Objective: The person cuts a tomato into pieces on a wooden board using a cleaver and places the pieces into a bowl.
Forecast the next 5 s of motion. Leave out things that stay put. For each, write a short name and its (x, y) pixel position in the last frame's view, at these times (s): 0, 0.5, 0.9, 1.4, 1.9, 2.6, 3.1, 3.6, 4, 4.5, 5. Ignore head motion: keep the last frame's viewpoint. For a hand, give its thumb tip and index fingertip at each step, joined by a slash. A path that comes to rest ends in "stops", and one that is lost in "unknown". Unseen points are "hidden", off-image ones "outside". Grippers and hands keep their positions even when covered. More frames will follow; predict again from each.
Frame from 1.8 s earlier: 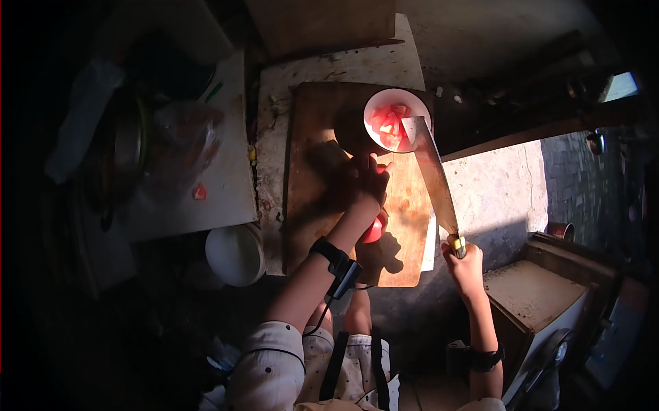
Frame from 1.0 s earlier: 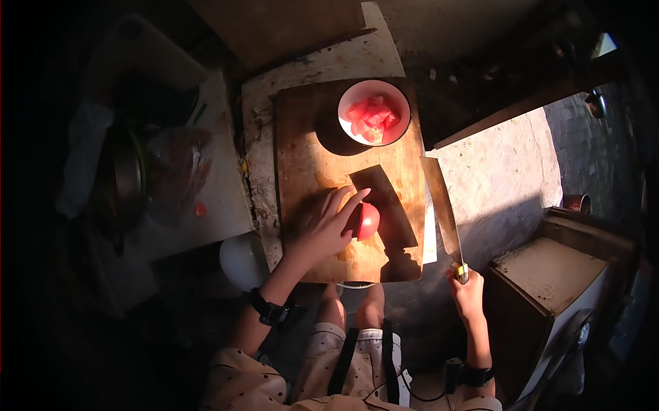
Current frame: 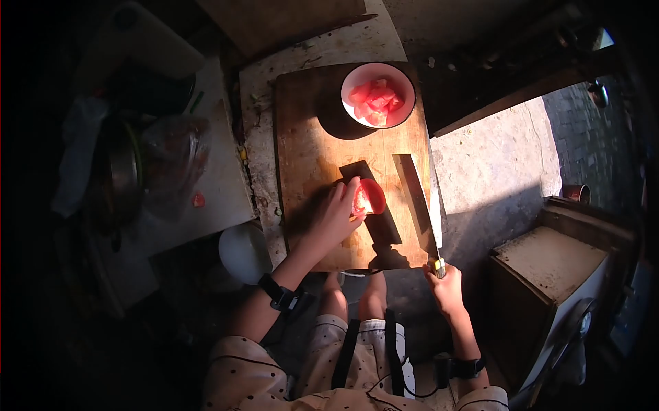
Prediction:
steel cleaver: (435, 211) (385, 195) (380, 195) (376, 197) (365, 187) (351, 186) (409, 192) (407, 191) (391, 177) (372, 181) (376, 175)
large red tomato piece: (369, 198) (363, 205) (363, 206) (362, 203) (358, 207) (345, 212) stops
red tomato quarter: hidden hidden hidden hidden hidden (370, 209) (376, 208) (388, 194) stops
left hand: (362, 219)/(356, 178) (368, 221)/(357, 194) (367, 224)/(357, 196) (364, 225)/(354, 198) (360, 211)/(345, 202) (342, 233)/(336, 199) (390, 227)/(379, 221) (380, 208)/(372, 197) (378, 205)/(375, 193) (377, 209)/(372, 203) (376, 212)/(370, 191)
right hand: (427, 270)/(432, 275) (393, 257)/(399, 264) (389, 256)/(396, 262) (384, 256)/(393, 265) (381, 244)/(389, 253) (373, 243)/(379, 245) (421, 254)/(427, 261) (422, 249)/(426, 251) (411, 233)/(418, 236) (412, 224)/(418, 226) (407, 225)/(417, 231)

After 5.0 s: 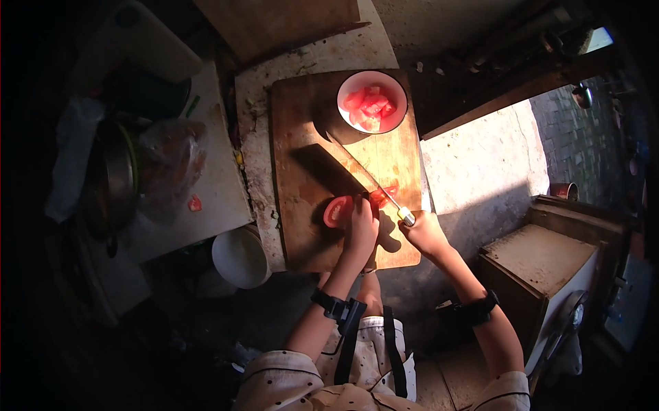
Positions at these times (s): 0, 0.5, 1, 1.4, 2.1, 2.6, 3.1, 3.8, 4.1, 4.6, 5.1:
steel cleaver: (371, 178) (357, 181) (368, 180) (363, 187) (366, 191) (445, 213) (438, 216) (441, 219) (428, 212) stops
left hand: (371, 213)/(365, 193) (369, 213)/(365, 205) (369, 209)/(367, 198) (366, 219)/(364, 204) (377, 216)/(362, 196) (385, 212)/(393, 183) (384, 206)/(390, 186) (334, 195)/(325, 169) (347, 230)/(335, 191) (387, 218)/(389, 205) (383, 205)/(384, 199)
right hand: (402, 224)/(411, 230) (396, 222)/(402, 224) (405, 229)/(411, 231) (396, 234)/(401, 236) (403, 243)/(407, 244) (441, 275)/(443, 285) (438, 276)/(441, 284) (439, 278)/(442, 287) (424, 271)/(429, 277) (420, 269)/(424, 276) (427, 274)/(430, 283)

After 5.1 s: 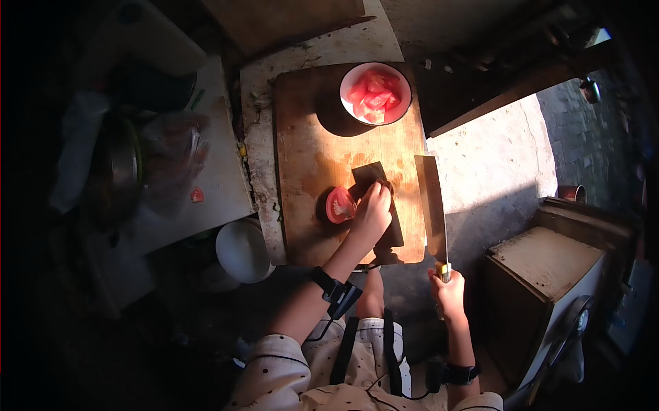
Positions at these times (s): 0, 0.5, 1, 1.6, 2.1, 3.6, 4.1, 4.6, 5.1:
steel cleaver: (432, 210) (431, 206) (369, 195) (363, 182) (351, 174) (324, 192) (359, 193) (353, 185) (352, 178)
large red tomato piece: (341, 206) (340, 204) (340, 205) (339, 207) (335, 204) (318, 231) (306, 226) stops
left hand: (386, 199)/(387, 193) (345, 220)/(330, 188) (353, 215)/(333, 187) (349, 215)/(334, 190) (345, 215)/(332, 190) (336, 243)/(318, 213) (320, 197)/(319, 177) (333, 194)/(333, 187) (330, 196)/(324, 193)
right hand: (431, 272)/(434, 282) (424, 268)/(429, 277) (377, 259)/(381, 268) (367, 246)/(373, 252) (354, 239)/(358, 242) (352, 240)/(361, 244) (377, 257)/(385, 262) (370, 247)/(380, 256) (370, 237)/(381, 246)

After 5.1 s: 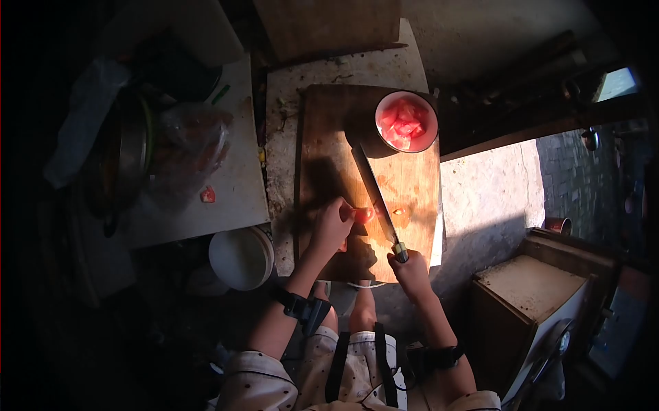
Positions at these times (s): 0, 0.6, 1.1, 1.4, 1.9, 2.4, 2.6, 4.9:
steel cleaver: (376, 199) (361, 203) (363, 193) (364, 197) (361, 196) (440, 223) (441, 234) hidden
thin tomato wedge: (361, 215) (360, 217) (361, 215) (361, 216) (362, 216) (375, 207) (377, 207) hidden
left hand: (353, 214)/(348, 210) (347, 219)/(344, 216) (355, 217)/(350, 215) (353, 220)/(349, 216) (355, 221)/(350, 217) (377, 225)/(383, 202) (377, 223)/(385, 204) unknown
right hand: (389, 256)/(396, 265) (380, 254)/(385, 259) (384, 253)/(390, 260) (383, 250)/(390, 256) (383, 250)/(390, 257) (426, 283)/(431, 291) (430, 288)/(434, 295) unknown

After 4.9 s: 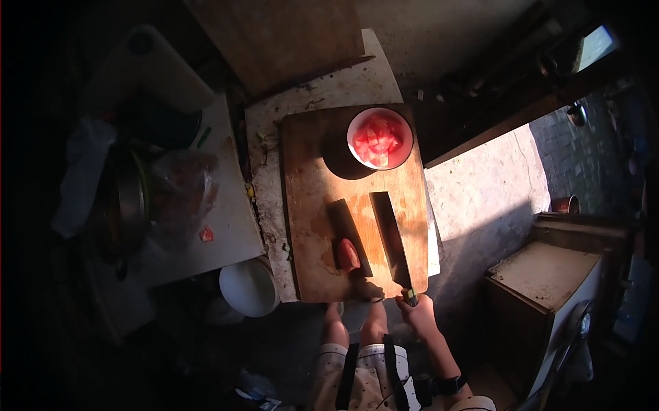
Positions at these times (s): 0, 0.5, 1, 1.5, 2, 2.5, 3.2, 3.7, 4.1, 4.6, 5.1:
steel cleaver: hidden hidden (389, 250) (370, 244) (349, 232) (348, 228) (356, 222) (356, 221) (349, 221) (395, 220) (403, 219)
large red tomato piece: (348, 255) (348, 255) (348, 255) (348, 255) (340, 249) (339, 249) (347, 248) (344, 254) (343, 256) (365, 245) (372, 242)

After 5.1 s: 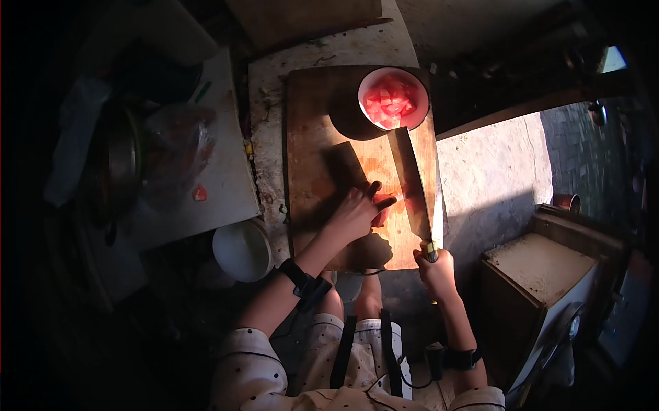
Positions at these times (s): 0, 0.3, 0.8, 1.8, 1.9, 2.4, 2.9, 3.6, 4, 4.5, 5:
steel cleaver: (412, 188) (413, 191) (387, 191) (383, 168) (380, 172) (362, 179) (355, 164) (373, 182) (368, 184) (366, 171) (360, 169)
large red tomato piece: (381, 208) (381, 207) (373, 205) (369, 205) stops
left hand: (369, 216)/(388, 194) (368, 214)/(372, 194) (364, 218)/(360, 202) (364, 219)/(357, 199) (364, 220)/(357, 198) (363, 219)/(355, 202) (368, 218)/(357, 198) stops
right hand: (415, 253)/(420, 260) (415, 257)/(419, 267) (397, 252)/(405, 261) (400, 238)/(406, 247) (397, 240)/(403, 249) (381, 239)/(390, 245) (382, 224)/(389, 227) (395, 245)/(403, 252) (395, 246)/(404, 252) (390, 236)/(397, 243) (386, 233)/(394, 239)

